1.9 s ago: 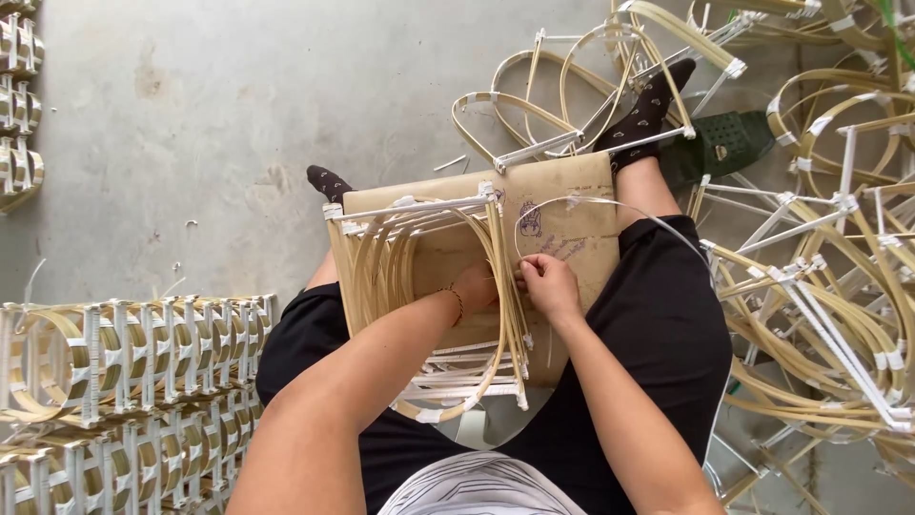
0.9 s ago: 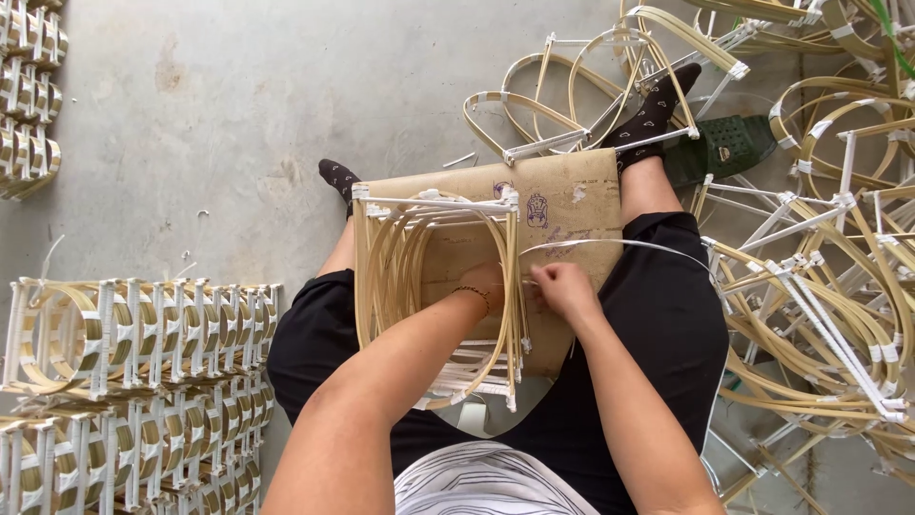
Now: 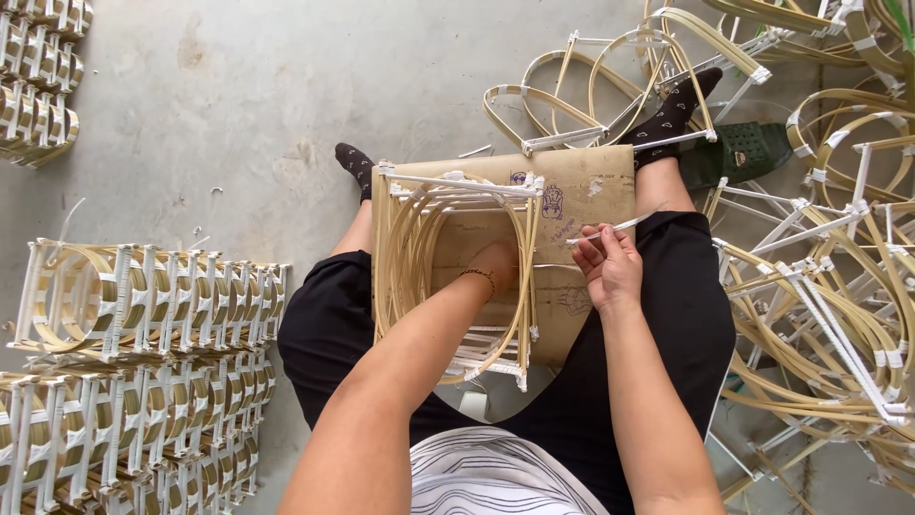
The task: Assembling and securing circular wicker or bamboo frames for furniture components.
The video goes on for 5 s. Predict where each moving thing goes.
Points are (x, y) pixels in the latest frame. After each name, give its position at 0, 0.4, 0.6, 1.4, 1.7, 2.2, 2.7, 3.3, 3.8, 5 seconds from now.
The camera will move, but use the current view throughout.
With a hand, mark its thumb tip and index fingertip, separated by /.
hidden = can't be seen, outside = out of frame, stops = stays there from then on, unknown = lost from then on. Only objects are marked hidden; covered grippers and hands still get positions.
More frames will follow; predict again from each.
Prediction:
stack of bamboo frames: (455, 275) (455, 273) (457, 273) (489, 250) (483, 254) (457, 289) (453, 283) (468, 285) (476, 287) (476, 287)
white tie strip: (629, 225) (618, 225) (628, 224) (616, 247) (614, 253) (567, 246) (599, 287) (568, 288) (562, 288) (583, 283)
left hand: (513, 265)/(515, 265) (517, 267)/(516, 267) (485, 262)/(485, 262) (483, 248)/(482, 245) (495, 221)/(498, 225) (519, 286)/(518, 279) (517, 242)/(524, 249) (533, 261)/(539, 293) (514, 272)/(522, 274) (555, 274)/(558, 264)
right hand: (609, 226)/(603, 228) (605, 226)/(598, 227) (614, 225)/(607, 226) (630, 235)/(629, 229) (665, 247)/(648, 247) (586, 261)/(581, 248) (570, 288)/(551, 281) (534, 296)/(538, 282) (597, 320)/(597, 308) (634, 250)/(620, 268)

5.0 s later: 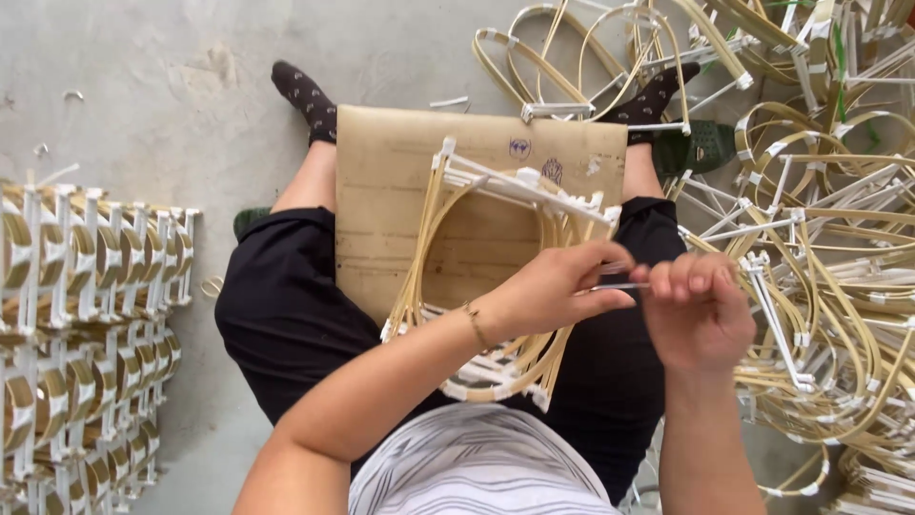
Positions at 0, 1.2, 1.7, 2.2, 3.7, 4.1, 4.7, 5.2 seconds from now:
stack of bamboo frames: (497, 272) (497, 272) (497, 272) (498, 278) (414, 200) (407, 195) (560, 234) (582, 252)
white tie strip: (622, 286) (597, 311) (623, 303) (615, 300) (644, 240) stops
left hand: (619, 283)/(615, 270) (591, 303)/(593, 292) (587, 295)/(588, 285) (572, 279)/(565, 277) (411, 264)/(416, 256) (397, 259)/(406, 253) (440, 244)/(461, 263) (475, 260)/(476, 240)
right hand: (706, 271)/(688, 286) (608, 314)/(596, 302) (601, 291)/(614, 287) (628, 298)/(623, 292) (628, 394)/(629, 393) (636, 375)/(634, 372) (694, 334)/(687, 302) (508, 227)/(512, 221)

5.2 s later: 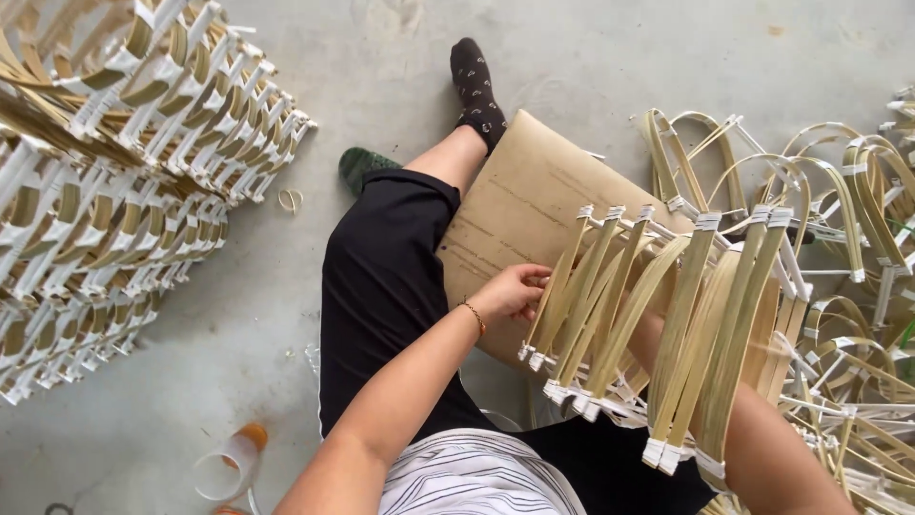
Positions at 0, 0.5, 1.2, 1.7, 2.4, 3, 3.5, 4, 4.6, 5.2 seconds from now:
stack of bamboo frames: (665, 332) (650, 289) (630, 341) stops
white tie strip: (543, 282) (489, 215) (582, 296) (562, 271) (583, 303) (565, 290) (551, 306) (557, 259) (554, 284) (568, 293)
left hand: (544, 290)/(550, 273) (464, 205)/(450, 202) (567, 316)/(579, 302) (585, 327)/(584, 260) (572, 281)/(566, 280) (547, 263)/(553, 265) (537, 255)/(539, 257) (552, 275)/(557, 271) (555, 279)/(579, 253) (559, 301)/(561, 293)
right hand: (608, 279)/(610, 274) (612, 273)/(613, 277) (631, 314)/(618, 316) (575, 274)/(551, 274) (595, 322)/(607, 317) (613, 300)/(596, 297) (589, 331)/(587, 347) (583, 299)/(575, 275) (559, 321)/(556, 312) (577, 309)/(583, 299)

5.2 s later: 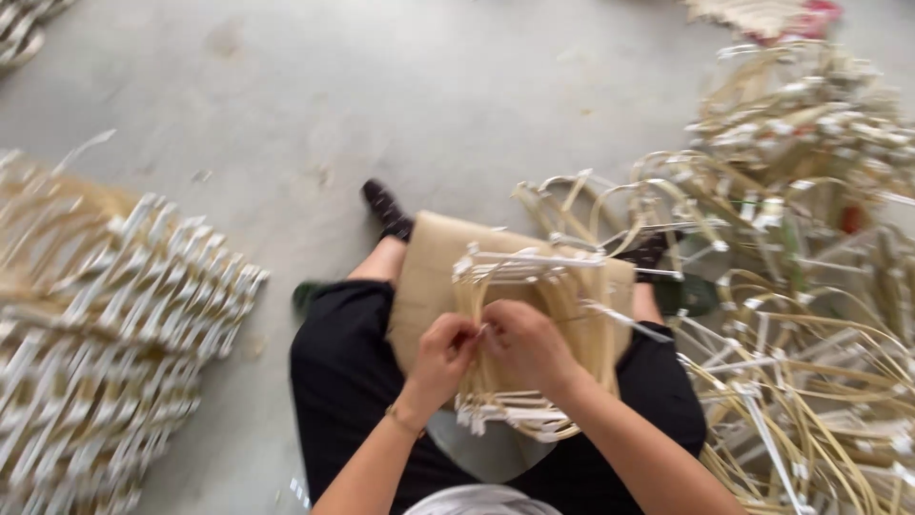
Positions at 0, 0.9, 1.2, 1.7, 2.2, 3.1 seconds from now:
stack of bamboo frames: (535, 340) (531, 292) (445, 239) outside outside hidden
white tie strip: (482, 329) (489, 291) hidden hidden hidden hidden
left hand: (473, 335)/(472, 328) (495, 344)/(452, 297) (380, 279)/(375, 252) outside (97, 98)/(59, 74) (509, 387)/(510, 374)
right hand: (488, 336)/(486, 325) (604, 330)/(599, 292) (635, 318)/(602, 256) (598, 308)/(579, 298) (581, 341)/(567, 335) outside/(849, 506)

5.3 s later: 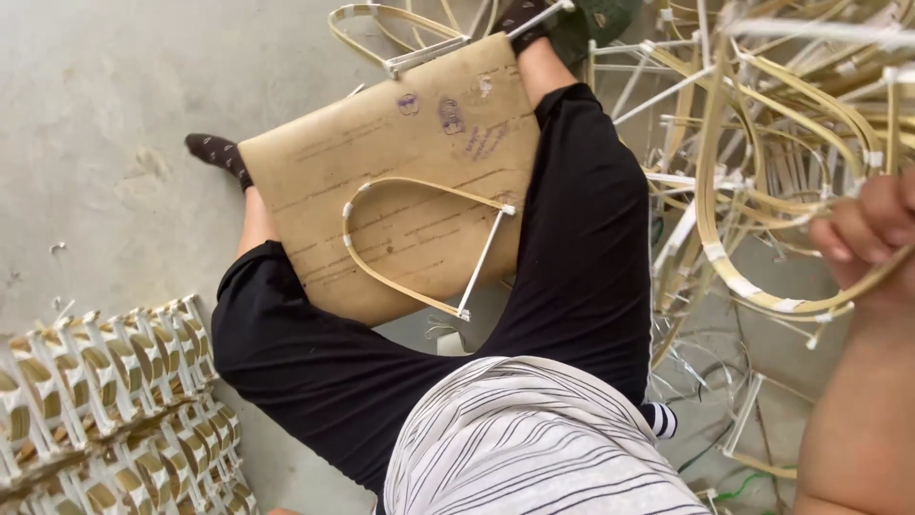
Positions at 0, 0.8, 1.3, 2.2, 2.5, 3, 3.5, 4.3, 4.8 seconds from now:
U-shaped bamboo frame: (425, 246) (391, 260) (397, 232) stops
U-shaped bamboo frame: (808, 169) (472, 189) (446, 218) (423, 305) (412, 247) (405, 218) (381, 229) stops
U-shaped bamboo frame: hidden hidden hidden hidden hidden hidden hidden (709, 281) (475, 188)
left hand: (105, 395)/(136, 402) (346, 260)/(357, 268) (348, 254)/(314, 236) (297, 262)/(315, 238) (324, 243)/(319, 224) (363, 258)/(333, 234) (354, 257)/(319, 243) (394, 304)/(382, 277) (403, 262)/(392, 221)
right hand: outside/(896, 234) (421, 243)/(428, 205) (479, 194)/(468, 182) (480, 291)/(456, 302) (474, 232)/(450, 251) (449, 229)/(450, 191) (473, 223)/(481, 181) (713, 247)/(728, 233) (582, 249)/(635, 168)

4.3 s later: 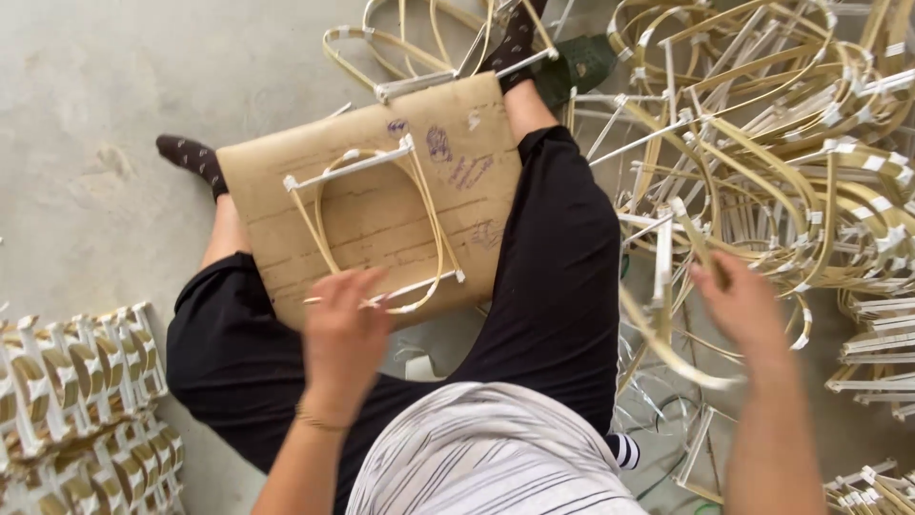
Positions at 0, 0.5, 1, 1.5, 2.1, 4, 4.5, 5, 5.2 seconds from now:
U-shaped bamboo frame: (686, 300) (472, 191) (381, 236) (380, 233) (389, 230) hidden hidden hidden hidden
U-shaped bamboo frame: hidden hidden hidden hidden (692, 297) (357, 223) stops
U-shaped bamboo frame: (722, 461) (722, 461) (722, 461) (722, 461) (722, 461) (722, 461) (794, 413) (765, 440) outside
left hand: (387, 299)/(378, 272) (399, 259)/(390, 220) (354, 282)/(314, 255) (346, 278)/(325, 256) (339, 285)/(329, 273) unknown
right hand: (691, 269)/(705, 258) (569, 256)/(620, 181) (466, 259)/(463, 222) (449, 254)/(455, 221) (721, 281)/(730, 271) (748, 478)/(785, 495) (655, 405)/(649, 405) (647, 408)/(645, 411) (781, 415)/(789, 404)

